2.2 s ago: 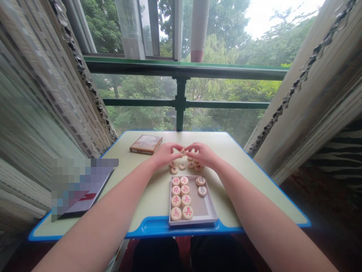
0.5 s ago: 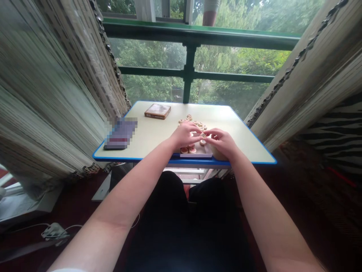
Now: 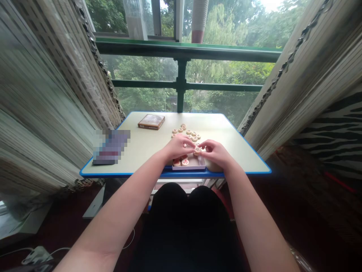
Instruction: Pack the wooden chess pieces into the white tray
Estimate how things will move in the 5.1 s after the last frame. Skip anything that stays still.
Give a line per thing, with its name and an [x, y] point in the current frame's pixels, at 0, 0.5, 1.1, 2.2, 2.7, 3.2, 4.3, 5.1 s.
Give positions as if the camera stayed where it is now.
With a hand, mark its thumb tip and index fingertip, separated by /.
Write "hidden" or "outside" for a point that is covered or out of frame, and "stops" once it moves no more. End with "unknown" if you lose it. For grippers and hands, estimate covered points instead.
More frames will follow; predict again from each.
left hand: [196, 150]/[196, 148] [197, 151]/[196, 153] [198, 150]/[196, 153] [181, 127]/[185, 131] [180, 121]/[184, 130] [189, 122]/[188, 125] [191, 126]/[192, 124] [191, 124]/[191, 122]
right hand: [197, 151]/[198, 148] [198, 152]/[199, 148] [202, 150]/[199, 149] [202, 142]/[199, 141] [200, 139]/[197, 138] [192, 128]/[189, 128] [193, 124]/[191, 123] [192, 125]/[191, 122]

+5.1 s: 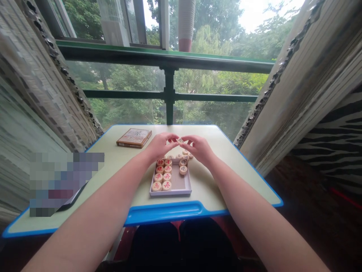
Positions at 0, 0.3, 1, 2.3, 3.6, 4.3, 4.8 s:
round wooden chess piece: [180, 141] [180, 142] [179, 145] [186, 176] stops
left hand: [179, 144]/[179, 140] [178, 144]/[179, 140] [178, 148]/[178, 145] [185, 183]/[183, 177] [182, 184]/[180, 178] stops
right hand: [180, 145]/[179, 140] [180, 145]/[180, 141] [180, 150]/[180, 146] [187, 181]/[187, 176] [185, 182]/[185, 177] [193, 173]/[194, 178] [193, 174]/[194, 178]

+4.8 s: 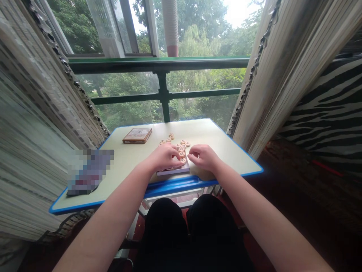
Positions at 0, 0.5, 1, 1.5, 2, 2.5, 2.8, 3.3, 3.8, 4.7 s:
left hand: [184, 163]/[181, 162] [182, 153]/[177, 153] [168, 139]/[168, 145] [169, 139]/[168, 146] [170, 138]/[169, 147] [168, 136]/[168, 146] [161, 131]/[164, 140] [161, 139]/[167, 139] [163, 139]/[167, 138] [159, 138]/[165, 139]
right hand: [190, 155]/[191, 159] [190, 151]/[190, 154] [191, 151]/[185, 148] [191, 150]/[186, 148] [190, 149]/[188, 147] [190, 143]/[183, 141] [187, 138]/[182, 138] [184, 141]/[180, 143] [186, 141]/[180, 142] [183, 144]/[180, 143]

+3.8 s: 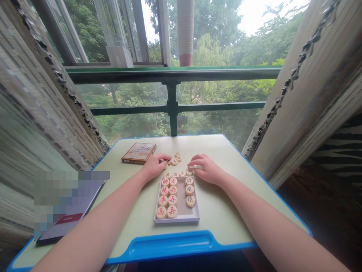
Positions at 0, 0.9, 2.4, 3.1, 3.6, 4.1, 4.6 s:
round wooden chess piece: hidden hidden [189, 170] [189, 170] [190, 171] [187, 162] [186, 166]
left hand: [167, 161]/[172, 160] [163, 160]/[169, 160] [161, 162]/[169, 158] [161, 161]/[169, 158] [162, 160]/[169, 158] [179, 164]/[179, 158] [184, 171]/[186, 164]
right hand: [195, 167]/[187, 167] [191, 173]/[187, 170] [191, 170]/[188, 166] [190, 172]/[189, 168] [191, 172]/[189, 169] [188, 165]/[187, 162] [186, 171]/[186, 164]

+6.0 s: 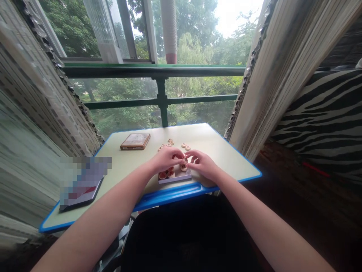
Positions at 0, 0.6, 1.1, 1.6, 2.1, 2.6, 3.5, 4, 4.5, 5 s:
round wooden chess piece: [186, 159] [186, 156] [184, 167] stops
left hand: [185, 161]/[185, 160] [183, 155]/[184, 154] [182, 162]/[182, 162] [183, 162]/[183, 162] [182, 167]/[180, 167] [183, 171]/[181, 170] [180, 169]/[179, 169] [170, 144]/[172, 143] [160, 146]/[163, 145] [161, 151]/[162, 152]
right hand: [186, 164]/[184, 156] [187, 158]/[187, 153] [187, 169]/[185, 164] [187, 169]/[185, 165] [186, 170]/[184, 166] [186, 170]/[183, 166] [186, 170]/[183, 167] [190, 165]/[185, 162] [176, 149]/[170, 151] [170, 149]/[168, 150]

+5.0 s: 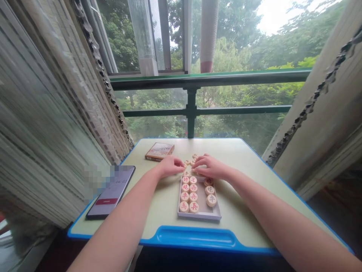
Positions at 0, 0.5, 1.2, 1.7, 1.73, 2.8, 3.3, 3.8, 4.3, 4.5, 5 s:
round wooden chess piece: hidden [188, 171] [187, 169] [190, 168] [190, 168] [192, 161] [193, 160] [197, 160] [204, 162] [211, 176] [214, 199]
left hand: [184, 170]/[185, 169] [188, 168]/[185, 170] [186, 172]/[187, 170] [189, 169]/[189, 168] [189, 169]/[189, 168] [193, 164]/[191, 161] [192, 162]/[192, 160] [196, 163]/[195, 160] [203, 164]/[202, 160] [210, 180]/[208, 174] [212, 206]/[209, 198]
right hand: [195, 169]/[192, 170] [197, 167]/[191, 166] [196, 168]/[189, 170] [194, 168]/[191, 167] [194, 169]/[191, 167] [194, 164]/[194, 161] [194, 164]/[195, 161] [199, 164]/[198, 162] [207, 165]/[204, 161] [213, 180]/[210, 174] [216, 207]/[212, 196]

